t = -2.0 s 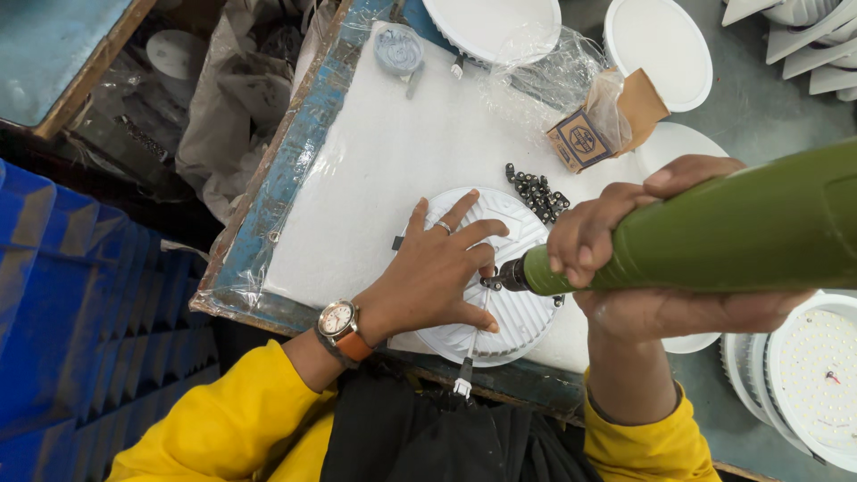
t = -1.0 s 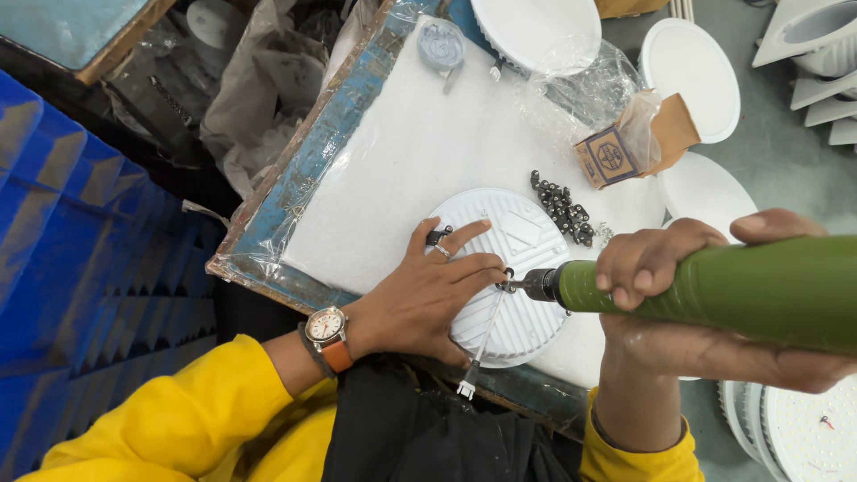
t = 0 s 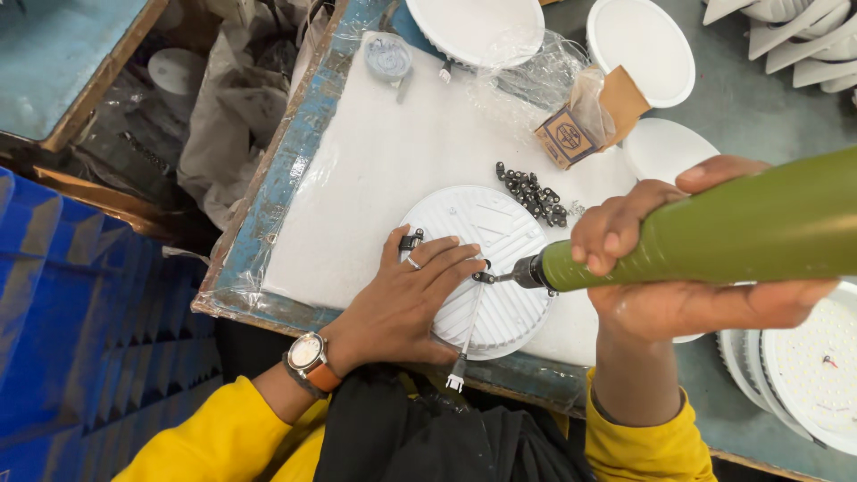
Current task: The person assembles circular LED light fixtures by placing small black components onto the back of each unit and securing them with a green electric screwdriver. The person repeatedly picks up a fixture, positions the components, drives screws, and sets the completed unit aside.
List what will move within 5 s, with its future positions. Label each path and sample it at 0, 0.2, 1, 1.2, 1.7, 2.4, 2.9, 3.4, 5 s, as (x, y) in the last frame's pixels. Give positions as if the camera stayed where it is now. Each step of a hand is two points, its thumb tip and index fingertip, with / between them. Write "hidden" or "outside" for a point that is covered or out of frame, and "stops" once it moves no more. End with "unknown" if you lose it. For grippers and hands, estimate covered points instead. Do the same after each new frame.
green electric screwdriver: (703, 234) (698, 229) (727, 184) (770, 185) hidden hidden outside stops
round white LED fixture: (477, 272) (476, 272) (466, 270) (461, 267) (467, 168) (477, 1) stops
white round diffuser cover: (684, 313) (684, 313) (684, 313) (684, 313) (684, 313) (684, 313) (684, 313) (684, 313) outside
beige folded cloth: hidden hidden hidden hidden (514, 299) (519, 283) (472, 357) stops
left hand: (451, 360)/(477, 264) (451, 360)/(477, 266) (455, 351)/(484, 304) (459, 316)/(470, 289) unknown
right hand: (847, 306)/(679, 210) (838, 299)/(669, 207) outside/(715, 154) outside/(813, 136) (513, 297)/(517, 279) (516, 294)/(513, 287) (659, 343)/(670, 351) outside outside

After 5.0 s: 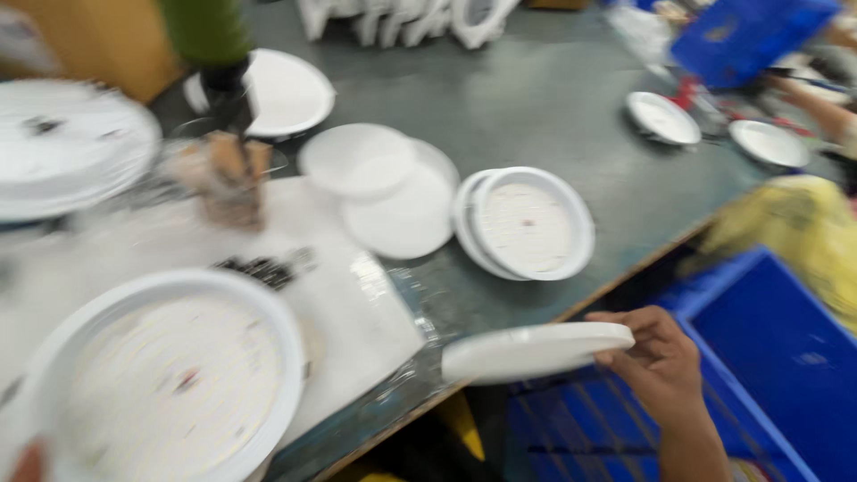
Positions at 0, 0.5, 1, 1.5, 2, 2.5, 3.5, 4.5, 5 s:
round white LED fixture: hidden hidden (166, 331) (270, 320) (301, 300) (283, 308) (282, 335) (280, 398) (276, 397)
white round diffuser cover: (536, 351) (479, 405) (222, 379) (333, 340) (308, 332) (276, 327) (294, 359) hidden hidden
right hand: (604, 356)/(618, 334) (517, 391)/(512, 366) (294, 370)/(296, 343) (372, 325)/(372, 306) (360, 320)/(374, 273) (336, 306)/(352, 256) (330, 325)/(312, 260) (318, 357)/(299, 353) (318, 421)/(304, 373)

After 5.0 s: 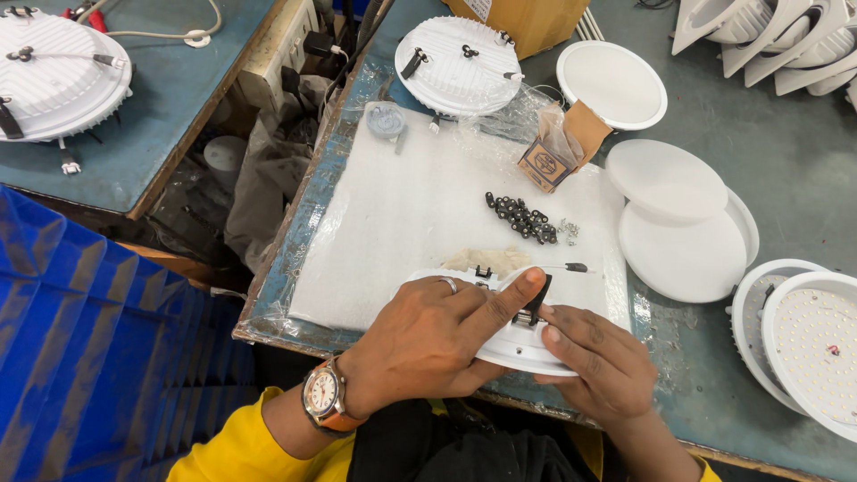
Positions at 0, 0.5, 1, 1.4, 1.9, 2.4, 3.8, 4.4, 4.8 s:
green electric screwdriver: (667, 13) (667, 13) (667, 13) (667, 13) (667, 13) (667, 13) hidden outside outside
round white LED fixture: (498, 325) (502, 327) (501, 329) (503, 329) (521, 313) (520, 316) (518, 304) stops
left hand: (503, 371)/(535, 264) (502, 374)/(539, 271) (489, 387)/(530, 293) (490, 385)/(535, 292) (545, 356)/(575, 258) (552, 364)/(583, 257) (553, 352)/(569, 243) (549, 344)/(565, 240) (546, 349)/(568, 249)
right hand: (525, 366)/(545, 324) (538, 377)/(558, 323) (584, 231)/(587, 228) (572, 239)/(576, 235) (619, 328)/(610, 318) (574, 340)/(565, 329) (581, 332)/(566, 308) outside outside

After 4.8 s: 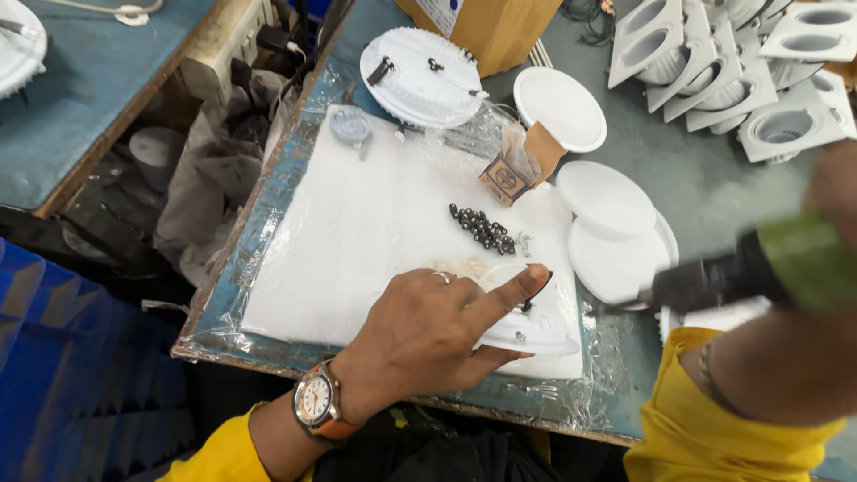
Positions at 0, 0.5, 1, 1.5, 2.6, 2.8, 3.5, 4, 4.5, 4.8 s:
green electric screwdriver: (790, 265) (726, 336) (726, 343) (722, 345) hidden hidden (668, 47) (668, 47) hidden hidden
round white LED fixture: (495, 316) (495, 318) (488, 315) (486, 311) (453, 346) (445, 355) (444, 362) (457, 346) (465, 339) (464, 334)
left hand: (514, 359)/(539, 264) (520, 361)/(546, 263) (535, 359)/(556, 261) (546, 358)/(561, 259) (456, 387)/(462, 317) (451, 411)/(486, 313) (470, 429)/(487, 332) (476, 408)/(511, 306) (484, 384)/(529, 287) (488, 380)/(528, 281)
right hand: outside outside outside outside (490, 376)/(499, 345) (500, 424)/(507, 363) (525, 235)/(523, 232) (515, 229)/(512, 225) (524, 360)/(522, 354) (520, 350)/(512, 343)

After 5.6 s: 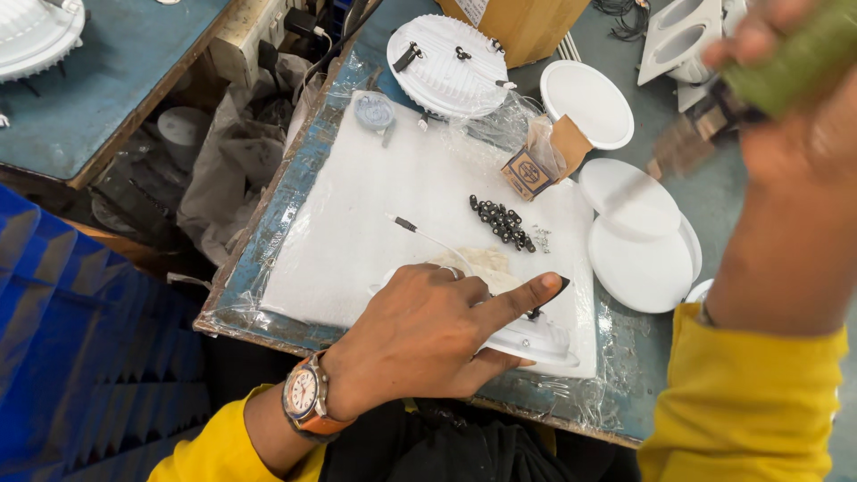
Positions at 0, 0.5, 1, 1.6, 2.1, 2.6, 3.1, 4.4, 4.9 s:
green electric screwdriver: (777, 78) (751, 325) (750, 292) (772, 331) (721, 328) (720, 175) hidden (759, 39) (671, 189)
round white LED fixture: (489, 324) (490, 319) (487, 316) (487, 321) (485, 314) (419, 375) (459, 304) (464, 281) (469, 283)
left hand: (513, 365)/(553, 272) (520, 364)/(558, 267) (525, 362)/(562, 266) (527, 363)/(566, 271) (533, 356)/(567, 265) (392, 403)/(417, 387) (382, 326)/(405, 268) (495, 333)/(485, 277) (486, 334)/(481, 282)
right hand: (737, 102)/(741, 81) (819, 325)/(824, 322) (788, 278)/(828, 225) (753, 370)/(779, 352) (819, 347)/(803, 349) (618, 251)/(635, 215) (527, 326)/(546, 295) outside (741, 214)/(637, 158)

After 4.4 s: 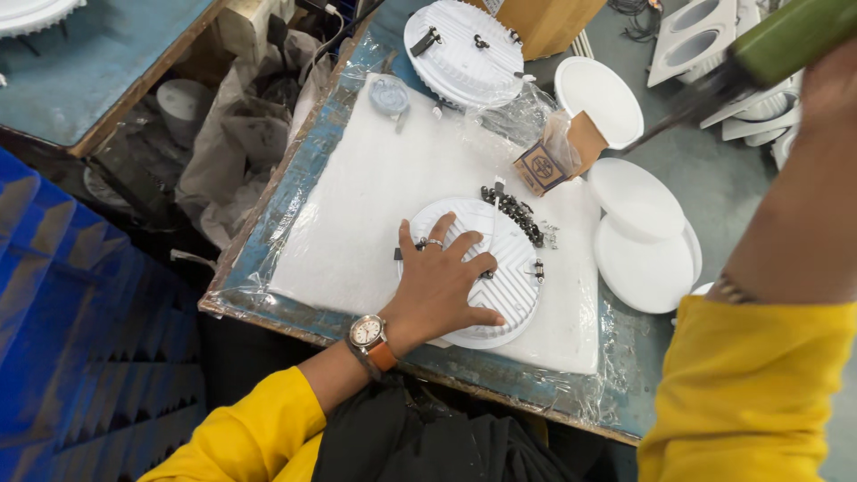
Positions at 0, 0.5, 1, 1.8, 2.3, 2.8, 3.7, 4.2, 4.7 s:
green electric screwdriver: (783, 47) (687, 191) (681, 235) (676, 225) (669, 221) (714, 171) hidden hidden (722, 113)
left hand: (497, 325)/(490, 269) (489, 326)/(486, 274) (486, 328)/(485, 278) (484, 321)/(483, 274) (485, 322)/(483, 276) (481, 286)/(484, 277) (473, 292)/(473, 270) (463, 296)/(460, 286) (464, 295)/(476, 273)
right hand: outside (756, 219)/(656, 158) (752, 275)/(619, 228) (746, 262)/(607, 216) (741, 254)/(600, 209) (765, 209)/(671, 159) (502, 260)/(503, 244) (484, 259)/(494, 267) (488, 268)/(489, 263)

